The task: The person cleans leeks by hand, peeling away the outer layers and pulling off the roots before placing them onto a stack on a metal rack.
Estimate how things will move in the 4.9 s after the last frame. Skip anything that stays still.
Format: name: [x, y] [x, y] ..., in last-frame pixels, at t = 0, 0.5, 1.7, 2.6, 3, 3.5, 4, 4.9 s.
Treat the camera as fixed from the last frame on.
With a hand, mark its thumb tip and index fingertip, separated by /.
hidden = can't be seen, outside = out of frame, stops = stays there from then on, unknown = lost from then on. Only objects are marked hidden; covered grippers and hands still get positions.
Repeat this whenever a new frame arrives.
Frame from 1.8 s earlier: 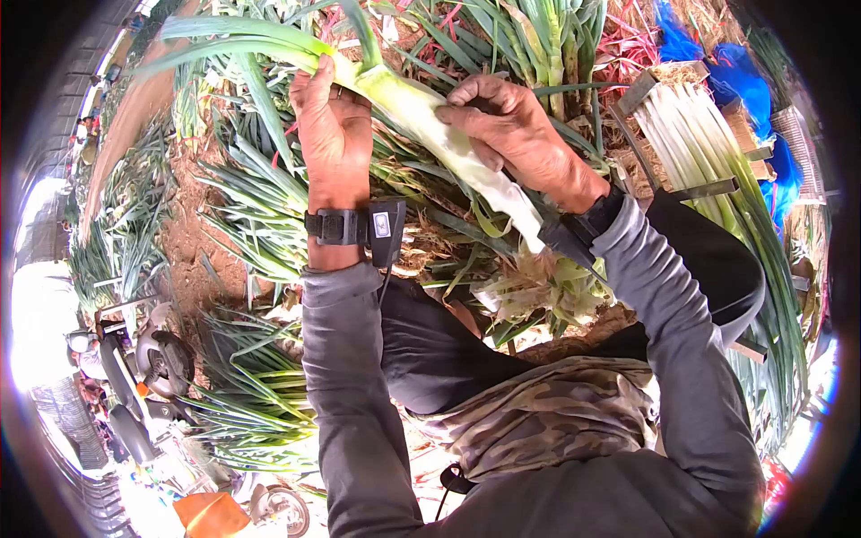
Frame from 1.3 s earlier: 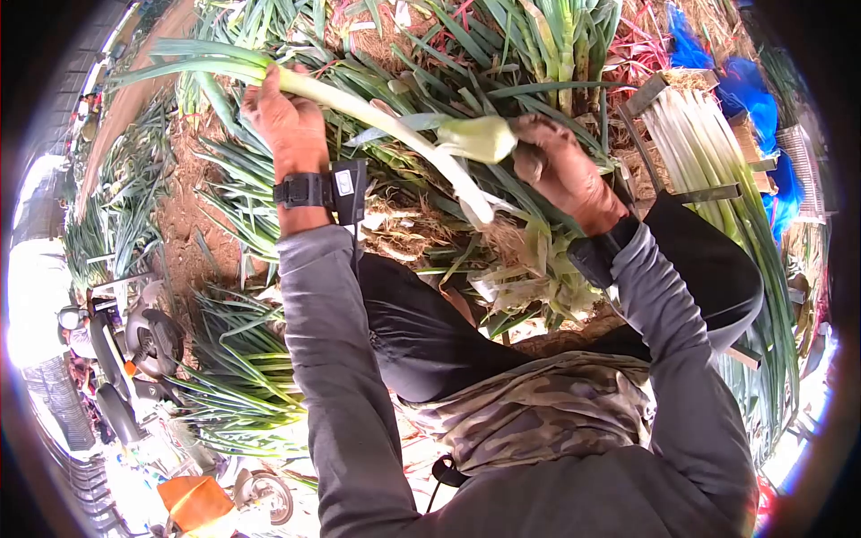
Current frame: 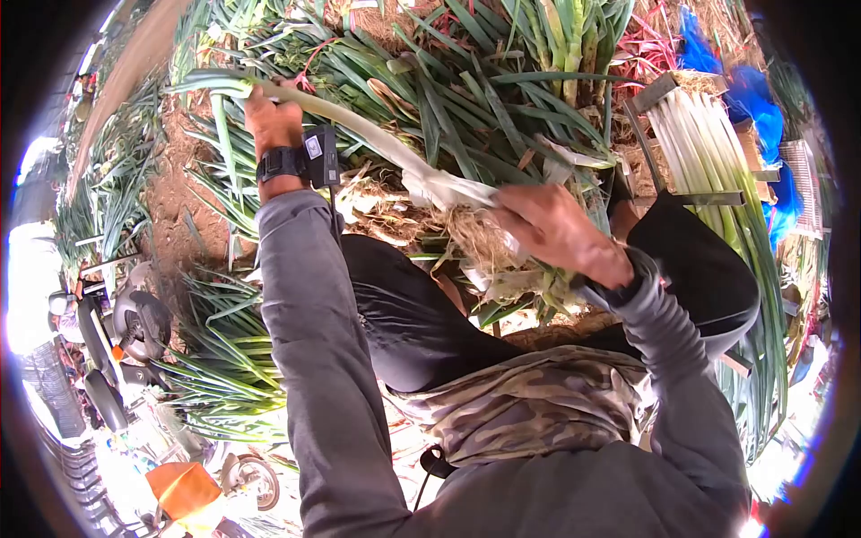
leek with white stalk: [330, 113] [304, 101] [328, 102] [308, 64] [327, 55] [328, 66] [333, 72] [317, 88]
left hand: [282, 82]/[276, 90] [218, 80]/[235, 71] [250, 69]/[257, 57] [249, 34]/[229, 37] [259, 22]/[252, 20] [247, 29]/[271, 17] [245, 28]/outside [224, 44]/[244, 11]
right hand: [492, 220]/[493, 210] [520, 216]/[520, 200] [457, 197]/[435, 169] [488, 149]/[486, 140] [450, 149]/[455, 161] [485, 147]/[486, 148] [472, 155]/[466, 149] [508, 174]/[499, 151]

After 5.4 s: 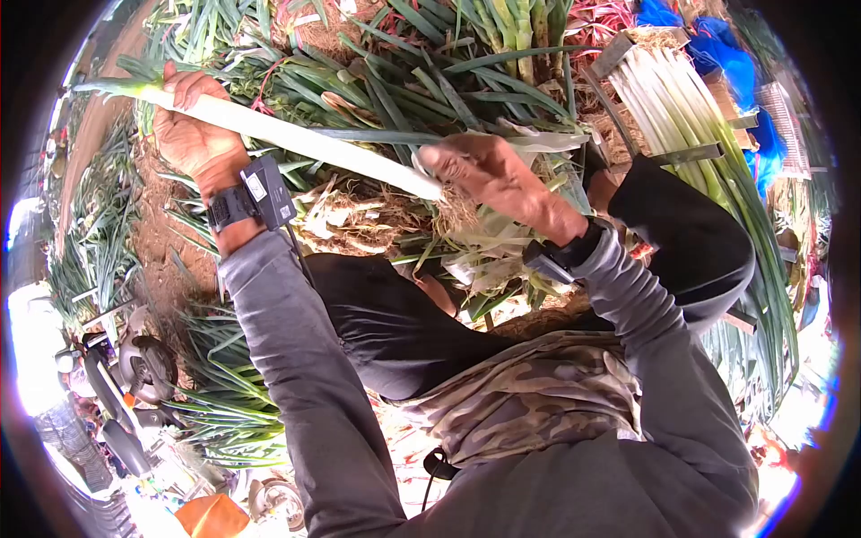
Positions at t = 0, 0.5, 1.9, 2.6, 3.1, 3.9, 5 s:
leek with white stalk: [256, 124] [254, 124] [263, 102] [270, 93] [254, 95] [251, 83] [274, 97]
left hand: [158, 100]/[172, 60] [158, 102]/[165, 57] [161, 97]/[181, 85] [193, 81]/[184, 86] [183, 85]/[155, 104] [181, 82]/[193, 74] [211, 75]/[215, 72]
right hand: [426, 166]/[425, 170] [468, 137]/[469, 142] [418, 185]/[421, 152] [421, 169]/[429, 153] [468, 254]/[455, 244] [436, 194]/[433, 175] [461, 172]/[465, 155]

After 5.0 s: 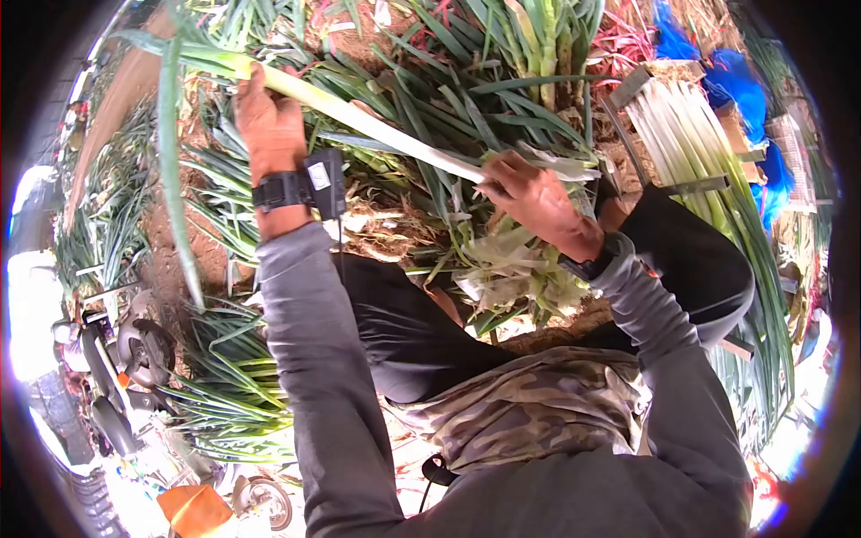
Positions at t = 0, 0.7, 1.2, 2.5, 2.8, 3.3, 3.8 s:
leek with white stalk: [316, 98] [311, 87] [367, 71] [334, 157] [296, 144] [349, 60] [405, 51]
left hand: [254, 68]/[257, 65] [255, 68]/[250, 69] [323, 41]/[329, 38] [266, 111]/[263, 110] [219, 128]/[235, 127] [271, 57]/[280, 53] [299, 37]/[321, 31]
right hand: [485, 189]/[490, 173] [489, 233]/[484, 208] [467, 131]/[485, 126] [536, 283]/[548, 266] [638, 321]/[632, 315] [485, 213]/[464, 189] [473, 197]/[483, 174]

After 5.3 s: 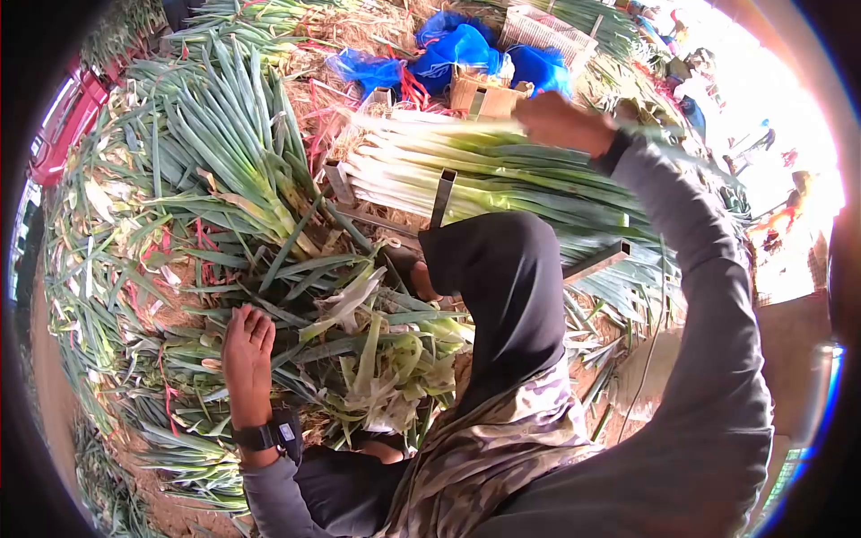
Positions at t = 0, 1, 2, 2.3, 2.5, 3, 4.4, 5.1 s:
leek with white stalk: [518, 128] [483, 163] [340, 232] hidden hidden hidden hidden hidden
long outer leek leaf with pale sheath: [309, 330] [309, 330] [309, 330] [309, 330] [309, 330] [310, 336] [113, 341] [223, 300]
large bunch of leek peelings: [390, 360] [390, 360] [390, 360] [390, 360] [390, 360] [392, 346] [214, 332] [295, 276]
left hand: [234, 313]/[248, 308] [268, 303]/[278, 302] [148, 402]/[153, 390] [176, 406]/[184, 395] [237, 378]/[249, 380] [381, 378]/[369, 386] [223, 365]/[224, 340] [267, 299]/[269, 293]
right hand: [532, 127]/[528, 119] [500, 178]/[507, 168] [263, 374]/[252, 360] [277, 379]/[262, 358] [309, 289]/[314, 249] [353, 311]/[358, 275] [197, 324]/[181, 318] [264, 255]/[265, 259]

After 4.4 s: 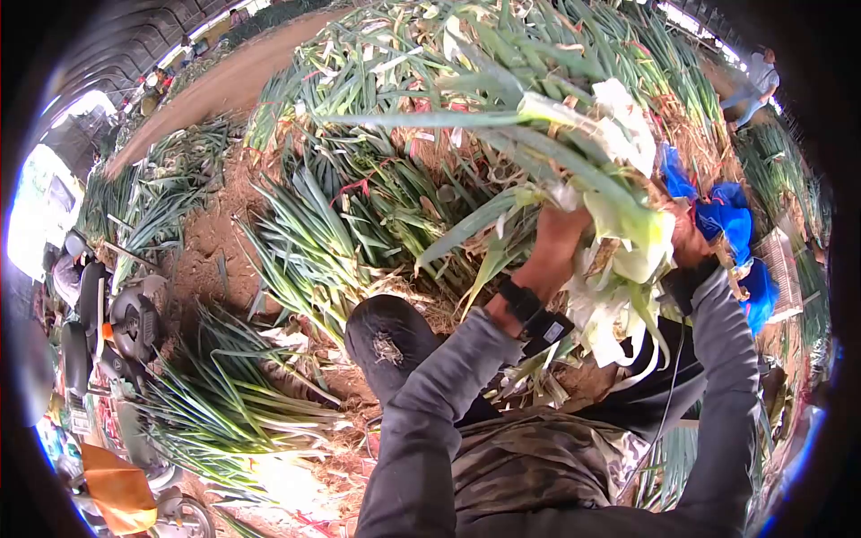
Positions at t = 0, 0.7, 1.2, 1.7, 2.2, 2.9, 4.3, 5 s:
long outer leek leaf with pale sheath: [527, 110] [493, 201] [509, 191] hidden hidden hidden hidden hidden
large bunch of leek peelings: [599, 195] [550, 233] [571, 223] [613, 248] outside hidden hidden hidden
handful of green leek leaves: hidden hidden hidden hidden hidden hidden [508, 222] [541, 298]
left hand: [594, 211]/[599, 205] [534, 224]/[532, 223] [556, 202]/[562, 208] [590, 189]/[594, 194] outside [472, 258]/[450, 265] [484, 308]/[471, 312] [498, 335]/[494, 339]
right hand: [638, 186]/[612, 170] [559, 202]/[549, 205] [593, 185]/[579, 191] [656, 194]/[644, 209] outside [557, 248]/[570, 263] [499, 231]/[511, 218] [539, 318]/[543, 316]

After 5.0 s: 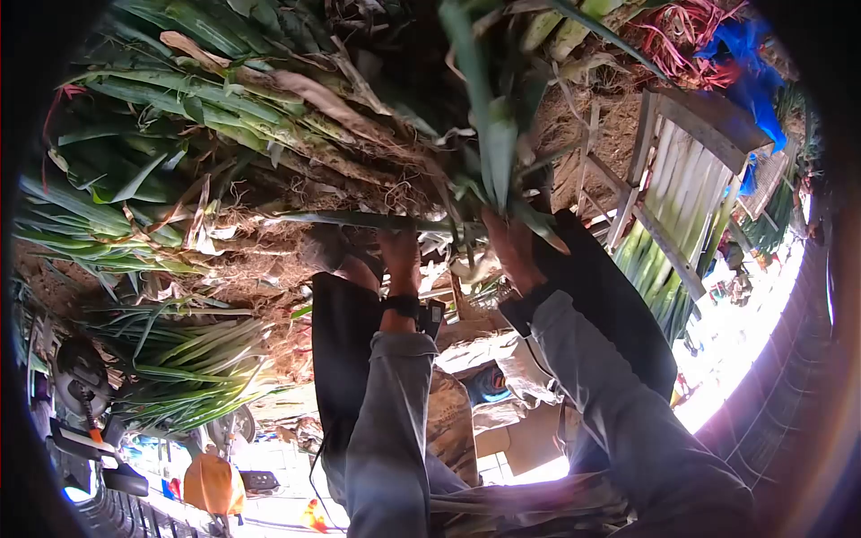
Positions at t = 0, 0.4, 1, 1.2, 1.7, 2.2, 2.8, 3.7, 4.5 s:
handful of green leek leaves: [491, 155] [469, 164] [509, 207] [578, 264] [576, 347] hidden hidden hidden hidden
few loose green leek leaves: hidden hidden [577, 86] [577, 86] [577, 86] [577, 86] [577, 86] [514, 70] [670, 329]
left hand: [412, 215]/[406, 210] [443, 215]/[441, 207] [519, 278]/[506, 258] [571, 367]/[561, 342] [356, 347]/[367, 330] [234, 512]/[226, 470] [415, 216]/[418, 209] [513, 242]/[509, 228] outside
right hand: [486, 212]/[491, 195] [449, 211]/[453, 195] [487, 285]/[499, 249] [558, 359]/[559, 325] [562, 402]/[547, 394] unknown

